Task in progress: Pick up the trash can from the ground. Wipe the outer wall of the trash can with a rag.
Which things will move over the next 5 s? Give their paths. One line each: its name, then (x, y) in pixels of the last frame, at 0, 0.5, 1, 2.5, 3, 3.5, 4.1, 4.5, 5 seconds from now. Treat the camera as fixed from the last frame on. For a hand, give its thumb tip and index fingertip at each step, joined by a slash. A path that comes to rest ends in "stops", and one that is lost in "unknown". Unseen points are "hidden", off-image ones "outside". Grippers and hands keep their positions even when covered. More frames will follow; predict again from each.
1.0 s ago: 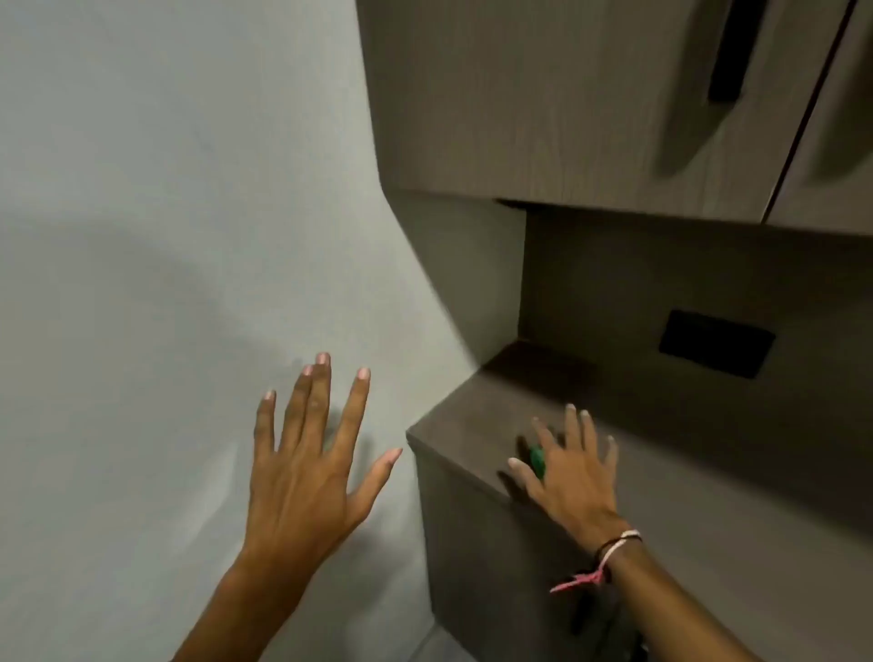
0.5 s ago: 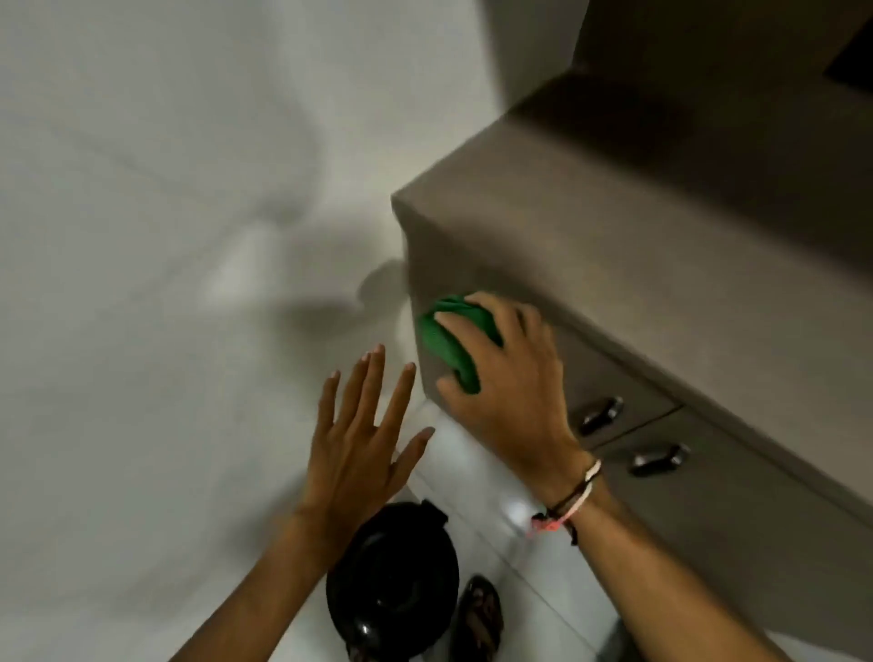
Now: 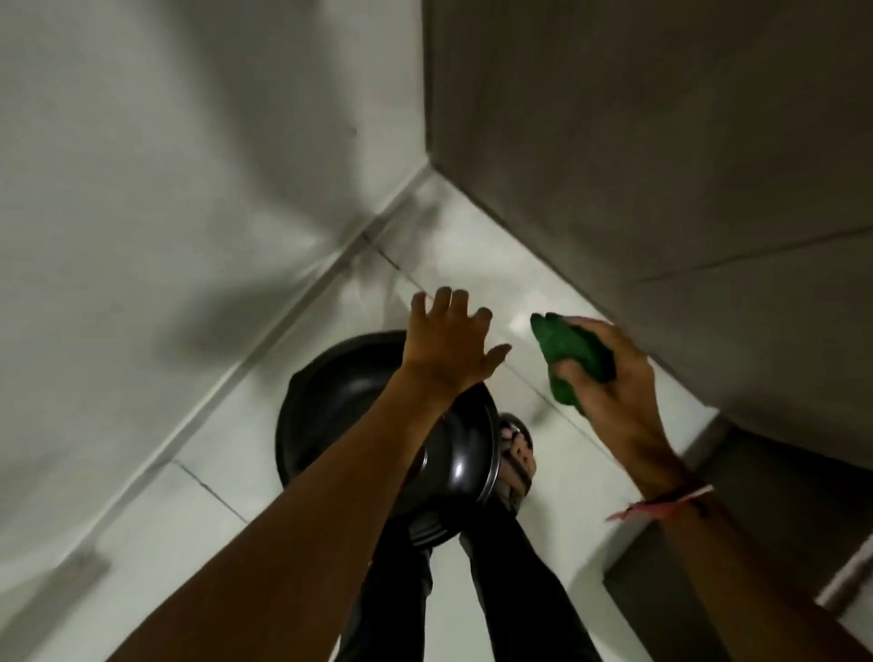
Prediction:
green rag: (570, 355) (468, 426) (334, 393) (352, 396) (348, 417) (410, 432) (368, 370) (321, 453) (346, 473)
black lidded trash can: (386, 437) (342, 483) (303, 506) (324, 490) (319, 483) (333, 479) (326, 489) (325, 500) (319, 506)
left hand: (502, 347)/(478, 309) (331, 464)/(309, 458) (298, 525)/(258, 468) (228, 523)/(214, 480) (199, 512)/(210, 479) (224, 495)/(241, 478) (209, 537)/(227, 525) (242, 515)/(230, 485) (207, 518)/(192, 474)
right hand: (563, 370)/(562, 330) (469, 428)/(455, 395) (339, 394)/(339, 385) (361, 391)/(356, 367) (356, 417)/(349, 391) (407, 413)/(393, 428) (359, 357)/(357, 376) (319, 465)/(312, 444) (339, 496)/(327, 458)

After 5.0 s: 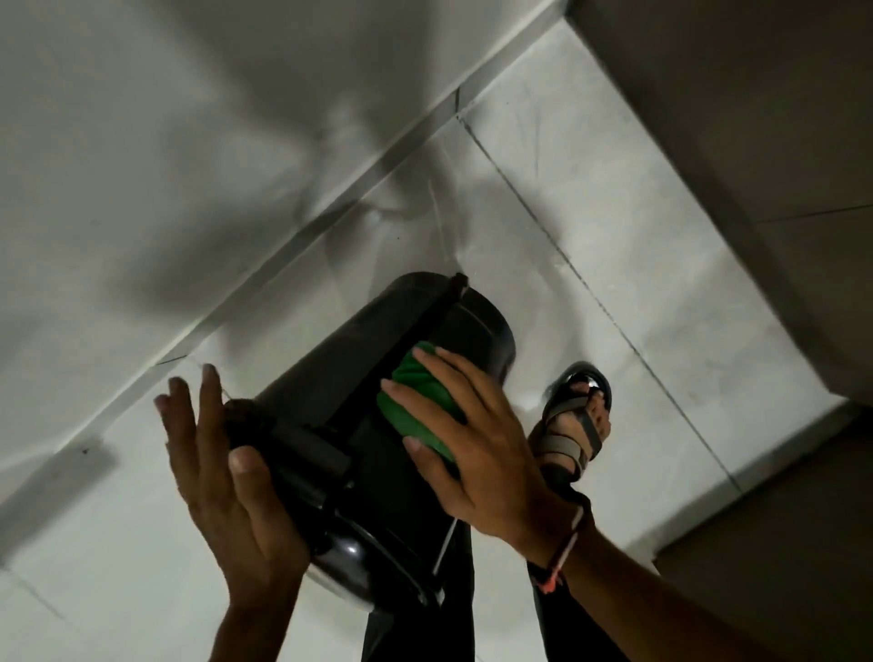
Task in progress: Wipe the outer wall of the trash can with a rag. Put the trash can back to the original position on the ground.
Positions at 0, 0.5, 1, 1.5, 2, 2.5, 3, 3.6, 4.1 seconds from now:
green rag: (421, 400) (432, 386) (444, 444) (481, 361) (525, 375) (432, 464) (567, 389) (855, 184) hidden
black lidded trash can: (375, 437) (385, 458) (386, 475) (418, 490) (417, 493) (410, 502) (428, 495) (458, 340) hidden
left hand: (226, 443)/(203, 370) (350, 486)/(293, 391) (320, 492)/(283, 421) (433, 537)/(393, 450) (432, 563)/(399, 477) (421, 588)/(382, 499) (496, 571)/(443, 457) (505, 153)/(436, 132) unknown
right hand: (412, 431)/(396, 376) (417, 392)/(405, 354) (422, 464)/(422, 400) (467, 354)/(460, 339) (514, 369)/(511, 356) (426, 492)/(406, 436) (575, 364)/(553, 365) outside/(854, 92) unknown

